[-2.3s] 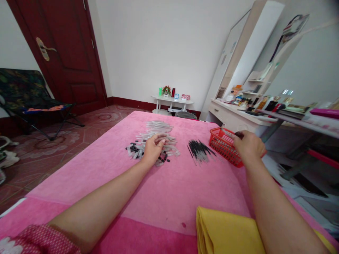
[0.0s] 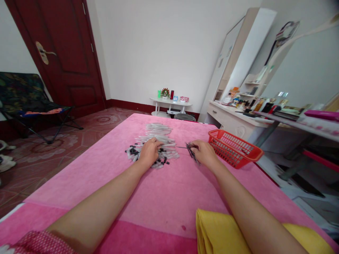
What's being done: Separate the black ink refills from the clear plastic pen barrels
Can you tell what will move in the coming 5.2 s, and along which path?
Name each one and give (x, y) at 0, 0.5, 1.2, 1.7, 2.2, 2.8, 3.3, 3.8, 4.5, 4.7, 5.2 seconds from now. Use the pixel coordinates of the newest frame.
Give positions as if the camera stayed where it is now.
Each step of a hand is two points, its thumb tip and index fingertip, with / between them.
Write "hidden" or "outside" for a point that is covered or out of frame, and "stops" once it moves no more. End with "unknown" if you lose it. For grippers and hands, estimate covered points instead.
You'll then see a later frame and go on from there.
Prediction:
clear plastic pen barrel: (166, 145) (166, 145) (169, 148) (160, 139) (164, 142) (166, 144) (167, 146) (160, 137) (163, 139) (167, 142) (170, 145)
black ink refill: (183, 147) (183, 147) (181, 150) (182, 147) (184, 144) (183, 145) (180, 146) (170, 131) hidden hidden hidden
left hand: (159, 147)/(164, 145) (159, 148)/(165, 146) (163, 150)/(169, 149) (155, 142)/(159, 139) (158, 146)/(164, 143) (158, 147)/(165, 144) (160, 148)/(166, 145) (156, 141)/(159, 138) (159, 143)/(163, 140) (160, 146)/(165, 143) (162, 148)/(168, 146)
right hand: (193, 148)/(188, 148) (193, 147)/(190, 147) (187, 148)/(184, 147) (181, 153)/(180, 151) (191, 147)/(188, 146) (193, 146)/(189, 145) (191, 145)/(187, 146) (179, 151)/(174, 149) (176, 158)/(168, 156) (184, 147)/(181, 146) (183, 147)/(182, 145)

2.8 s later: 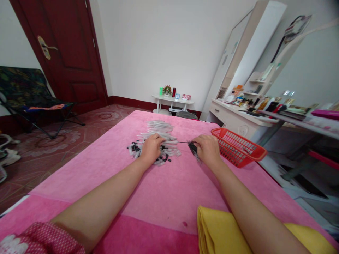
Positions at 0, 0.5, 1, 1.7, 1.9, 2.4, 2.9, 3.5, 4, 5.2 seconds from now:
clear plastic pen barrel: (168, 142) (169, 144) (163, 134) (165, 137) (169, 139) (172, 142) stops
black ink refill: (185, 143) (182, 144) (172, 128) hidden hidden hidden hidden hidden hidden hidden
left hand: (160, 144)/(167, 142) (162, 145)/(168, 142) (158, 139)/(161, 135) (161, 141)/(166, 137) (162, 143)/(167, 140) (164, 145)/(171, 143) stops
right hand: (195, 143)/(192, 143) (193, 143)/(190, 143) (181, 149)/(176, 146) (178, 156)/(170, 153) (186, 145)/(183, 144) (185, 145)/(185, 143) (186, 145)/(184, 143) (186, 145)/(184, 143) (186, 146)/(183, 144) (185, 145)/(185, 146)

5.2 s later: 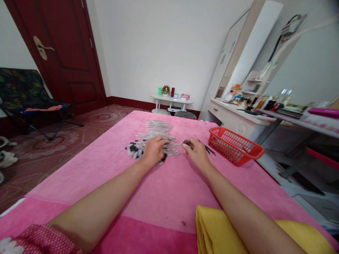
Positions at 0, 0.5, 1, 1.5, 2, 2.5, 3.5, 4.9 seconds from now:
clear plastic pen barrel: (171, 144) (172, 144) (172, 144) (161, 130) (160, 139) (163, 138) (170, 142) (169, 142)
left hand: (165, 146)/(171, 144) (165, 147)/(172, 144) (165, 146)/(171, 144) (161, 138)/(162, 134) (166, 138)/(161, 133) (167, 138)/(161, 132) (168, 138)/(163, 137) (180, 147)/(174, 144)
right hand: (184, 145)/(183, 146) (184, 143)/(185, 151) (183, 144)/(185, 151) (180, 151)/(178, 150) (174, 161)/(168, 155) (178, 153)/(172, 145) (181, 145)/(183, 144) (179, 150)/(178, 149)

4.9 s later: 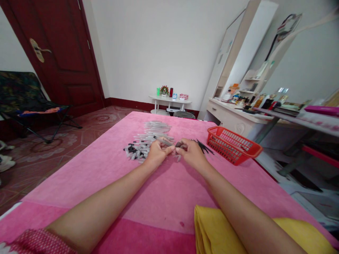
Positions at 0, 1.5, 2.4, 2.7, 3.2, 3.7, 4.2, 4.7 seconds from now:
clear plastic pen barrel: hidden hidden hidden hidden hidden hidden (157, 130) (148, 134)
left hand: (178, 147)/(171, 144) (175, 155)/(177, 155) (158, 146)/(163, 143) (158, 146)/(163, 144) (158, 146)/(162, 146) (158, 144)/(162, 142) (160, 135)/(161, 129) (151, 131)/(150, 132)
right hand: (177, 150)/(176, 149) (188, 146)/(184, 147) (189, 145)/(185, 145) (190, 143)/(189, 144) (190, 143)/(189, 145) (192, 144)/(191, 144) (190, 152)/(192, 152) (186, 144)/(184, 144)

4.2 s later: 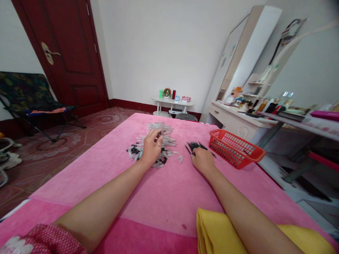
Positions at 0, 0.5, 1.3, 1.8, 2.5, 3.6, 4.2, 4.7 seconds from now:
clear plastic pen barrel: (160, 133) (151, 136) (164, 140) (167, 144) (162, 140) stops
black ink refill: hidden (181, 142) (189, 139) (183, 143) (173, 142) hidden hidden hidden
left hand: (163, 137)/(165, 132) (154, 133)/(154, 134) (156, 144)/(163, 140) (159, 146)/(166, 143) (153, 139)/(157, 134) (156, 145)/(162, 141) stops
right hand: (193, 155)/(194, 155) (189, 147)/(187, 147) (198, 139)/(195, 139) (192, 142)/(190, 143) (174, 144)/(173, 144) (184, 141)/(183, 139) (182, 139)/(182, 140) (181, 139)/(184, 142)

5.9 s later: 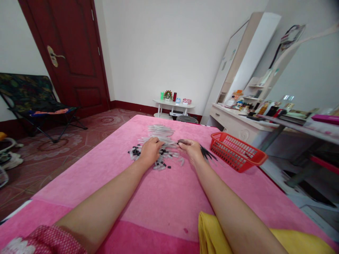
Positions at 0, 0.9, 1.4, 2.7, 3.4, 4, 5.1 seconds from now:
left hand: (160, 147)/(165, 144) (161, 148)/(166, 146) (160, 148)/(166, 146) (160, 149)/(166, 146) (160, 148)/(166, 146) (161, 149)/(167, 146) (162, 139)/(159, 137)
right hand: (178, 143)/(180, 141) (178, 143)/(178, 144) (178, 142)/(178, 148) (177, 142)/(179, 150) (177, 142)/(179, 150) (177, 141)/(179, 152) (176, 156)/(174, 153)

